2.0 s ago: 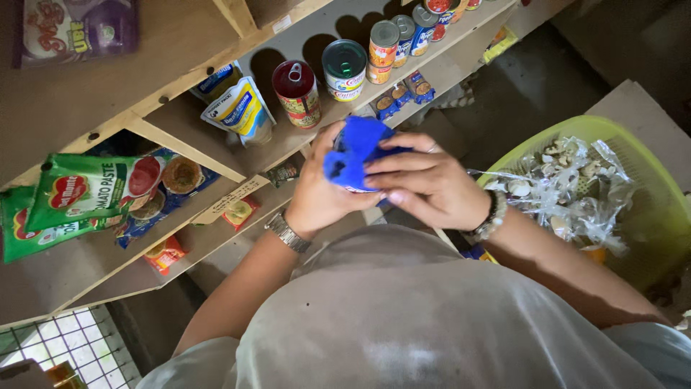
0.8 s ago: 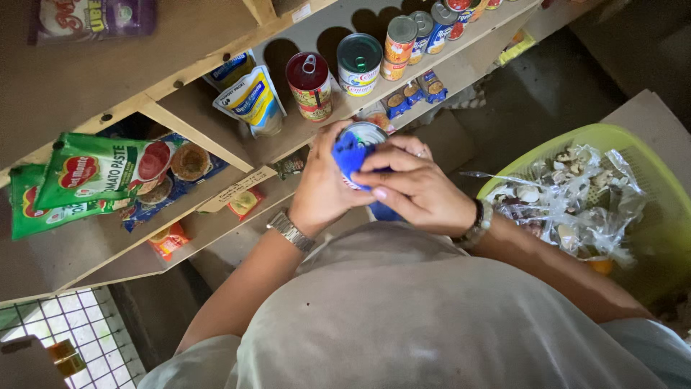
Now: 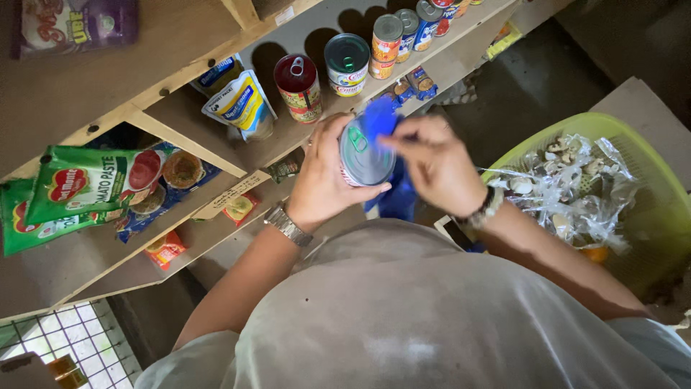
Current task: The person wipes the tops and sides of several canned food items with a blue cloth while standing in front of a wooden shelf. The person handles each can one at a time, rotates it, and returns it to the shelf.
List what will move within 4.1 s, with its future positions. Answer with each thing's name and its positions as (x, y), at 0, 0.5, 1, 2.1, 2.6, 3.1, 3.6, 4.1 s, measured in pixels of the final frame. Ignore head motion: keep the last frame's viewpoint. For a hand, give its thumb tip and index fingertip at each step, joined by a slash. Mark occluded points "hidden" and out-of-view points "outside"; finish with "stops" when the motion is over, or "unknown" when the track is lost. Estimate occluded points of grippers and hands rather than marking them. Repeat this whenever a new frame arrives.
blue cloth: (382, 124) (379, 169) (382, 177) (391, 176) (373, 140) (378, 145) (376, 216) (332, 197)
short tuna can with green pull tab: (365, 155) (361, 150) (368, 146) (377, 151) (372, 169) (377, 173) (368, 152) (324, 148)
left hand: (383, 188)/(347, 116) (380, 184)/(343, 114) (382, 180)/(347, 111) (387, 168)/(358, 117) (356, 140)/(387, 136) (352, 151)/(381, 141) (385, 170)/(342, 120) (333, 179)/(310, 112)
right hand: (404, 155)/(376, 144) (409, 179)/(380, 172) (404, 181)/(383, 179) (408, 124)/(373, 123) (385, 145)/(374, 127) (389, 139)/(371, 123) (382, 131)/(350, 134) (348, 100)/(303, 106)

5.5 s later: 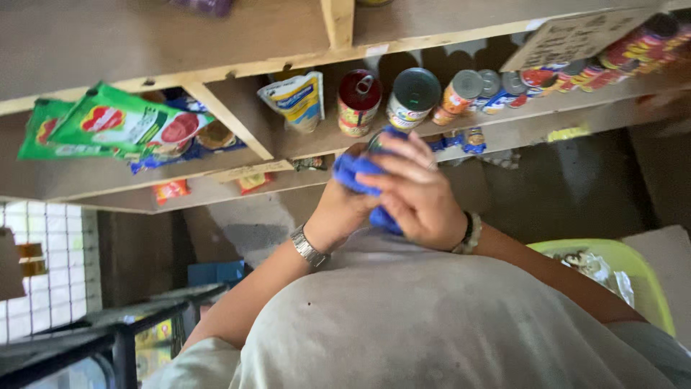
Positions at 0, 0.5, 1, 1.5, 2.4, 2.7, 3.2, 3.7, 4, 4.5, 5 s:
blue cloth: (362, 176) (396, 188) (386, 226) (343, 218) (343, 222) (363, 222) (390, 211) (413, 246) (421, 254) (431, 191) (429, 166)
short tuna can with green pull tab: (378, 149) (380, 181) (363, 211) (331, 200) (334, 211) (349, 203) (381, 180) (409, 204) (415, 222) (387, 183) (382, 177)
left hand: (388, 193)/(369, 149) (395, 221)/(368, 145) (355, 243)/(373, 170) (322, 235)/(321, 169) (331, 247)/(329, 170) (341, 229)/(347, 160) (393, 234)/(367, 141) (410, 249)/(401, 165) (410, 259)/(409, 187) (393, 206)/(377, 159) (391, 204)/(368, 153)
right hand: (385, 194)/(364, 178) (405, 157)/(387, 134) (380, 157)/(355, 164) (367, 185)/(362, 161) (339, 191)/(338, 162) (367, 170)/(354, 159) (431, 172)/(406, 156) (452, 190)/(413, 176) (457, 191)/(418, 183) (410, 151)/(435, 113) (405, 126)/(438, 76)

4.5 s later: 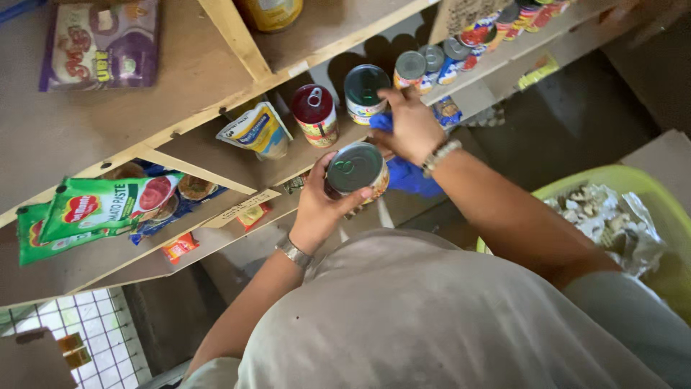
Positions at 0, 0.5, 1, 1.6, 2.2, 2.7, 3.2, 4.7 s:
blue cloth: (405, 168) (398, 145) (423, 177) (451, 163) (437, 164) (386, 186) (345, 192) (347, 204)
short tuna can with green pull tab: (357, 173) (351, 171) (376, 76) (354, 73) (348, 65) (341, 56) stops
short tuna can with green pull tab: (367, 89) (368, 87) (411, 133) (438, 129) (423, 121) (354, 150) (337, 175) (326, 176)
left hand: (368, 193)/(342, 154) (366, 191)/(332, 151) (390, 106)/(357, 57) (376, 30)/(364, 4) (397, 72)/(383, 49) (324, 118)/(369, 126) (317, 139)/(359, 150) (295, 146)/(333, 148)
right hand: (373, 136)/(384, 93) (363, 115)/(377, 59) (403, 161)/(427, 102) (426, 160)/(452, 105) (408, 154)/(437, 92) (361, 182)/(378, 123) (339, 187)/(336, 168) (358, 186)/(351, 179)

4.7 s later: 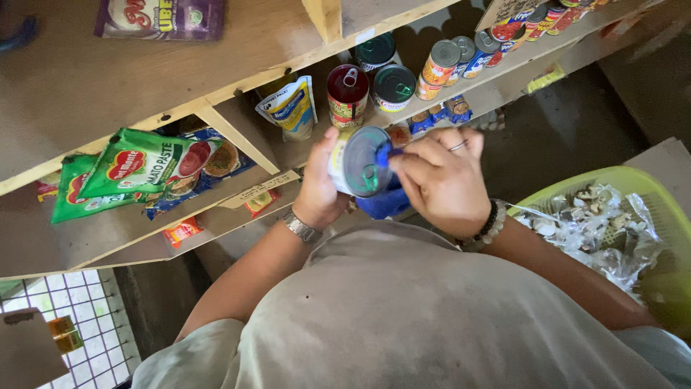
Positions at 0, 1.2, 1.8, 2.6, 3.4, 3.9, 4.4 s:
blue cloth: (384, 189) (350, 195) (291, 194) (197, 255) (265, 216) (359, 196) (387, 197)
short tuna can with green pull tab: (361, 161) (332, 140) (268, 157) (156, 220) (231, 181) (343, 148) (383, 151)
left hand: (331, 129)/(367, 135) (290, 122)/(331, 114) (221, 141)/(264, 129) (94, 228)/(133, 197) (177, 170)/(228, 155) (307, 117)/(354, 119) (354, 118)/(393, 129)
right hand: (397, 172)/(392, 164) (345, 182)/(344, 176) (286, 163)/(280, 156) (178, 240)/(165, 237) (258, 178)/(242, 175) (361, 185)/(356, 178) (391, 184)/(388, 175)

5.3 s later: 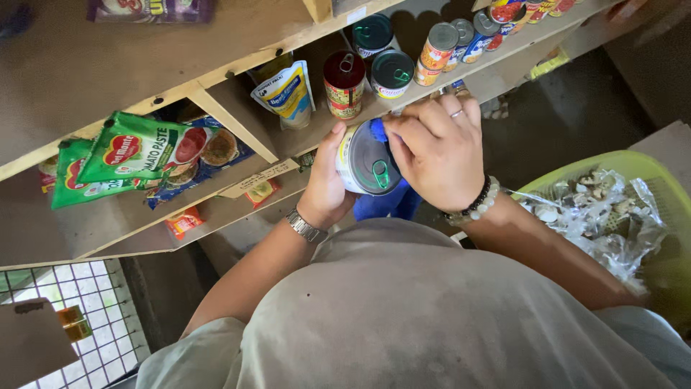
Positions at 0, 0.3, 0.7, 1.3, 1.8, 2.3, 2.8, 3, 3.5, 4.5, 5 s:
blue cloth: (389, 194) (384, 189) (374, 197) (370, 195) (363, 196) (378, 190) (377, 201) (380, 200) (388, 190) (362, 195) (380, 179)
short tuna can with green pull tab: (370, 158) (358, 155) (355, 150) (346, 150) (345, 150) (353, 155) (360, 158) (360, 155) (356, 152) (349, 145) (349, 148)
left hand: (339, 127)/(376, 131) (324, 128)/(364, 133) (317, 126)/(359, 130) (307, 123)/(345, 121) (305, 129)/(350, 128) (314, 126)/(355, 125) (322, 127)/(368, 134) (325, 126)/(368, 138) (320, 121)/(365, 124) (314, 134)/(349, 128) (310, 125)/(341, 120)
right hand: (387, 131)/(387, 126) (391, 163)/(392, 157) (371, 193)/(370, 186) (374, 191)/(371, 185) (365, 187)/(362, 180) (374, 177)/(372, 169) (381, 182)/(379, 175) (383, 176)/(382, 170) (388, 171)/(386, 166) (356, 178)/(354, 168) (380, 140)/(378, 135)

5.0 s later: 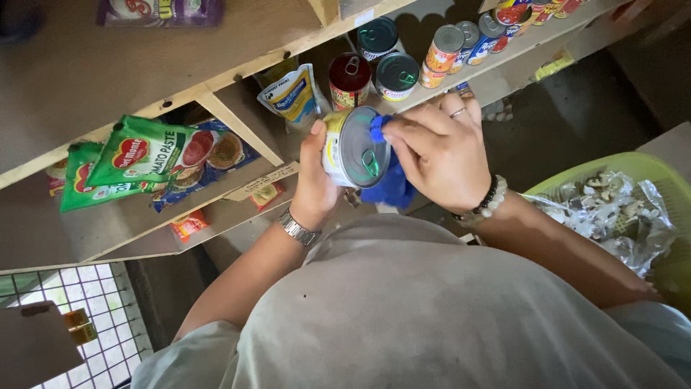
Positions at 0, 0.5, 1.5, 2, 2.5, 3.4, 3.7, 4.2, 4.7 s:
blue cloth: (389, 178) (354, 177) (329, 174) (329, 174) (345, 174) (250, 201) (178, 279) (170, 286) (176, 237)
short tuna can with green pull tab: (356, 147) (348, 148) (317, 160) (318, 166) (307, 149) (206, 222) (146, 271) (142, 267) (175, 226)
left hand: (318, 123)/(349, 119) (313, 119)/(358, 123) (282, 136)/(323, 134) (280, 140)/(316, 138) (265, 131)/(305, 123) (194, 222)/(186, 209) (150, 257)/(132, 257) (175, 268)/(124, 266) (203, 231)/(172, 225)
right hand: (389, 139)/(387, 134) (365, 188)/(354, 183) (323, 169)/(316, 163) (315, 143)/(311, 137) (341, 153)/(342, 149) (211, 153)/(203, 145) (179, 268)/(137, 258) (116, 250)/(87, 244) (148, 210)/(115, 198)

